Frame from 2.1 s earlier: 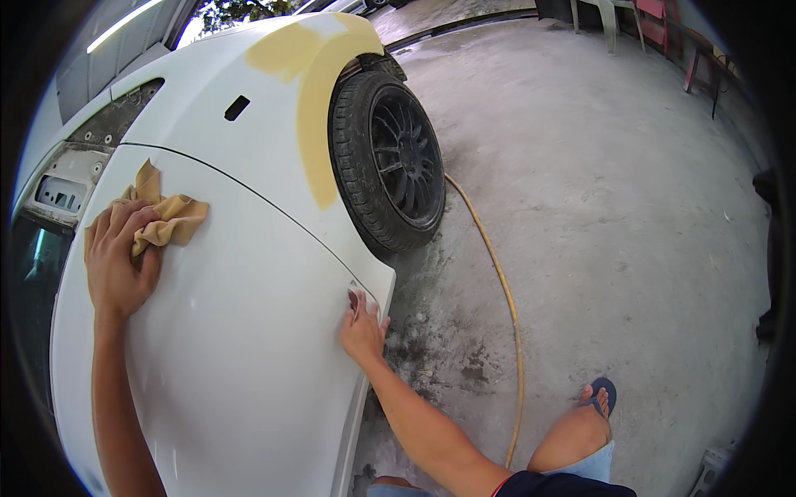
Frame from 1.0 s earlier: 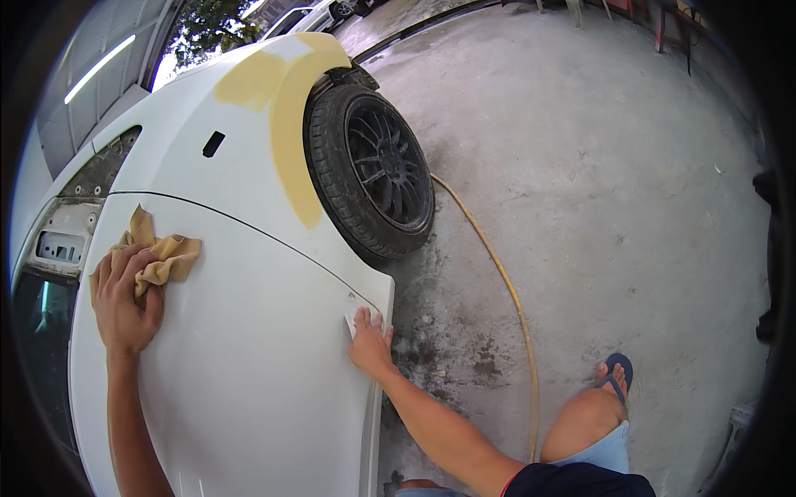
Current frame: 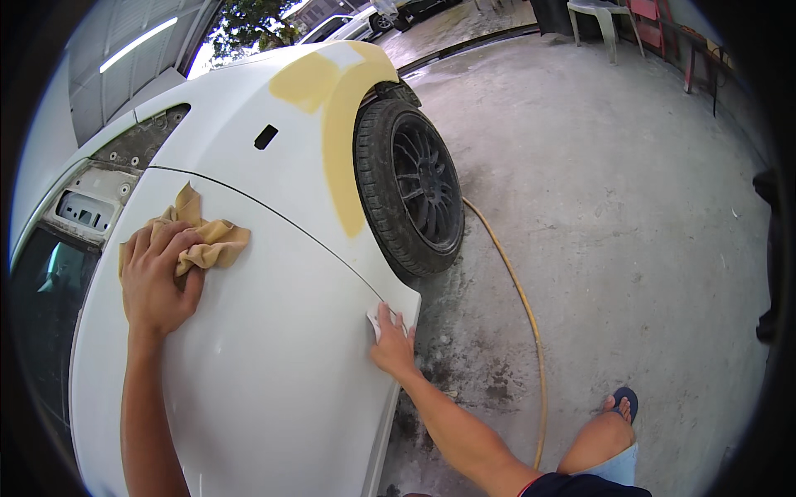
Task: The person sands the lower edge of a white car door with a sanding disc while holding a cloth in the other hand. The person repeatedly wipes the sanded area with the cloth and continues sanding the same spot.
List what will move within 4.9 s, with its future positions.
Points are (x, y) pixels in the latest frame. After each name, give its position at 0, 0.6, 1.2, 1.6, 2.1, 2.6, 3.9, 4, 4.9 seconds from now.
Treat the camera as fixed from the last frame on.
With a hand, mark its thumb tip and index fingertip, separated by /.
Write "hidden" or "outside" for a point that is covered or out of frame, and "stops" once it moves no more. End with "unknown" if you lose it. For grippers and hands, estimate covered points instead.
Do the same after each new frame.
tan cloth: (193, 239) (193, 240) (192, 234) (195, 229) (349, 278) (444, 391) (384, 334) (352, 314) (207, 316)
red sanding disc: (381, 321) (385, 321) (379, 310) (383, 326) (504, 342) (549, 310) (555, 287) (555, 287) (455, 308)
left hand: (188, 267)/(191, 241) (188, 265)/(191, 239) (186, 262)/(189, 235) (204, 255)/(188, 202) (372, 292)/(363, 258) (450, 380)/(443, 376) (398, 341)/(398, 331) (373, 334)/(380, 318) (190, 315)/(201, 297)
right hand: (372, 337)/(383, 301) (369, 337)/(380, 304) (366, 327)/(376, 294) (374, 347)/(388, 316) (498, 345)/(500, 342) (550, 312)/(549, 298) (559, 291)/(557, 271) (559, 291)/(557, 271) (450, 307)/(434, 307)

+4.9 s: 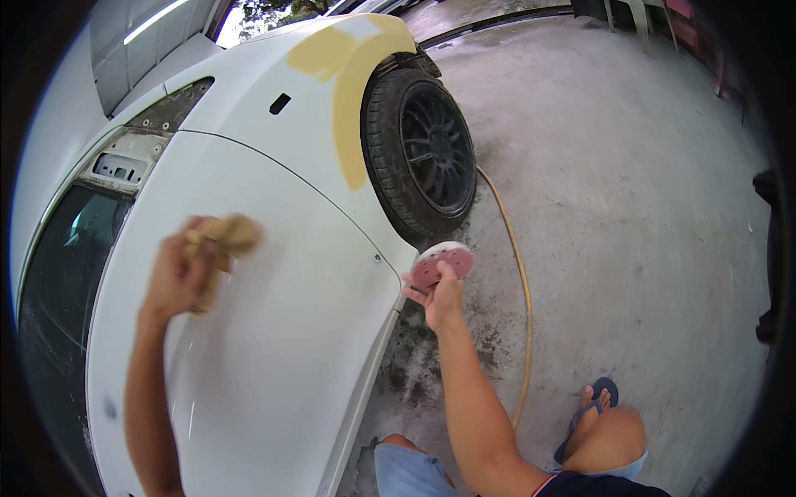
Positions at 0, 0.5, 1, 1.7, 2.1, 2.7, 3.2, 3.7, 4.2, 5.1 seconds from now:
tan cloth: (219, 248) (124, 222) (132, 220) (132, 218) (133, 217) (130, 215) (131, 212) stops
red sanding disc: (443, 265) (409, 267) (413, 272) (402, 282) (403, 280) (389, 272) (388, 269) (389, 270) (387, 269) (395, 274)
left hand: (205, 246)/(215, 233) (113, 246)/(127, 216) (118, 241)/(131, 214) (112, 242)/(126, 217) (112, 240)/(125, 215) (106, 242)/(122, 215) (109, 238)/(123, 213) stops
right hand: (437, 263)/(424, 262) (405, 270)/(410, 268) (406, 280)/(410, 275) (395, 262)/(395, 257) (390, 264)/(392, 261) stops

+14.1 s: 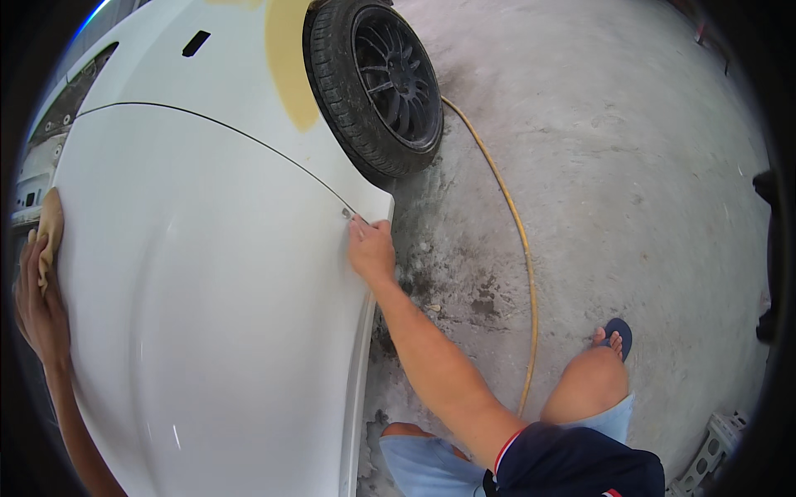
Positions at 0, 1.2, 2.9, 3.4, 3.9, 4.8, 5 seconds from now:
tan cloth: (48, 234) (312, 232) (43, 313) (40, 318) hidden hidden (37, 318)
red sanding disc: (362, 227) (517, 255) (379, 229) (367, 233) (370, 234) (377, 227) (374, 225)
left hand: (44, 260)/(44, 221) (337, 236)/(333, 221) (43, 360)/(40, 330) (42, 360)/(44, 333) unknown
right hand: (357, 223)/(360, 221) (531, 227)/(512, 229) (369, 213)/(368, 220) (354, 215)/(360, 230) (355, 215)/(368, 229) (359, 213)/(375, 223) (356, 212)/(372, 224)

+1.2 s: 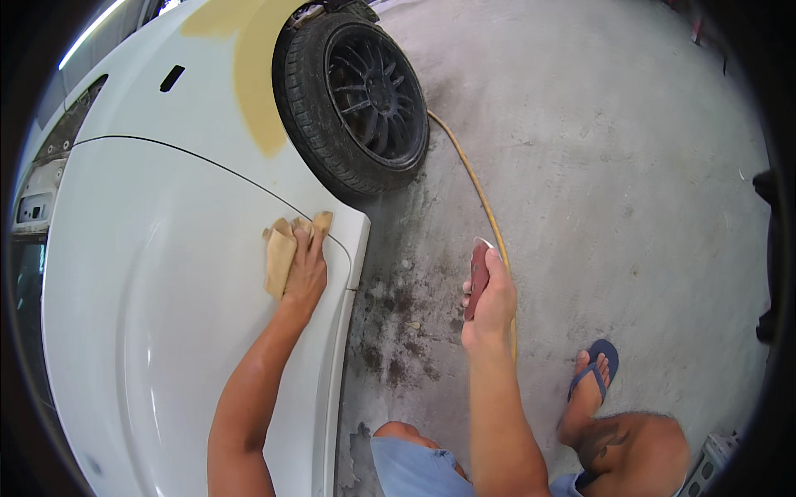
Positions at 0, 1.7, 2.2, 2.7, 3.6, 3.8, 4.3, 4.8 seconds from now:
tan cloth: (289, 250) (47, 310) (44, 314) hidden hidden (41, 314) stops
red sanding disc: (478, 277) (352, 248) (340, 251) (343, 252) (350, 245) (347, 244) (337, 252) (361, 262)
left hand: (312, 254)/(309, 239) (44, 350)/(43, 325) (43, 349)/(47, 327) unknown
right hand: (492, 248)/(475, 249) (342, 232)/(343, 238) (327, 234)/(334, 248) (329, 234)/(343, 247) (332, 232)/(349, 241) (329, 231)/(346, 243) (319, 231)/(333, 248) (368, 231)/(369, 240)

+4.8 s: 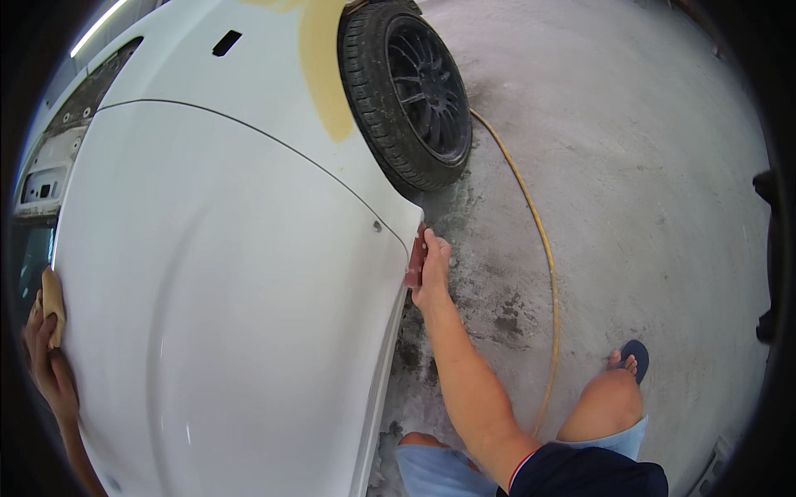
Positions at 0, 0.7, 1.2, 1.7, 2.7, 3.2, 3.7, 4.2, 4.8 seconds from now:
tan cloth: (51, 306) (53, 302) (53, 303) (54, 300) (54, 301) (54, 302) (53, 304) (51, 288) (396, 248)
red sanding disc: (417, 258) (396, 246) (377, 240) (376, 245) (372, 233) (377, 230) (379, 229) (379, 229) (498, 257)
left hand: (46, 348)/(48, 317) (51, 347)/(49, 314) (50, 347)/(47, 313) (51, 346)/(47, 312) (51, 347)/(48, 312) (51, 345)/(47, 312) (51, 349)/(47, 314) (55, 331)/(50, 287) (414, 252)/(406, 221)
right hand: (427, 227)/(424, 236) (385, 250)/(400, 229) (367, 262)/(373, 232) (370, 267)/(376, 237) (366, 258)/(376, 227) (369, 255)/(378, 222) (369, 250)/(376, 219) (378, 249)/(381, 225) (496, 266)/(500, 233)

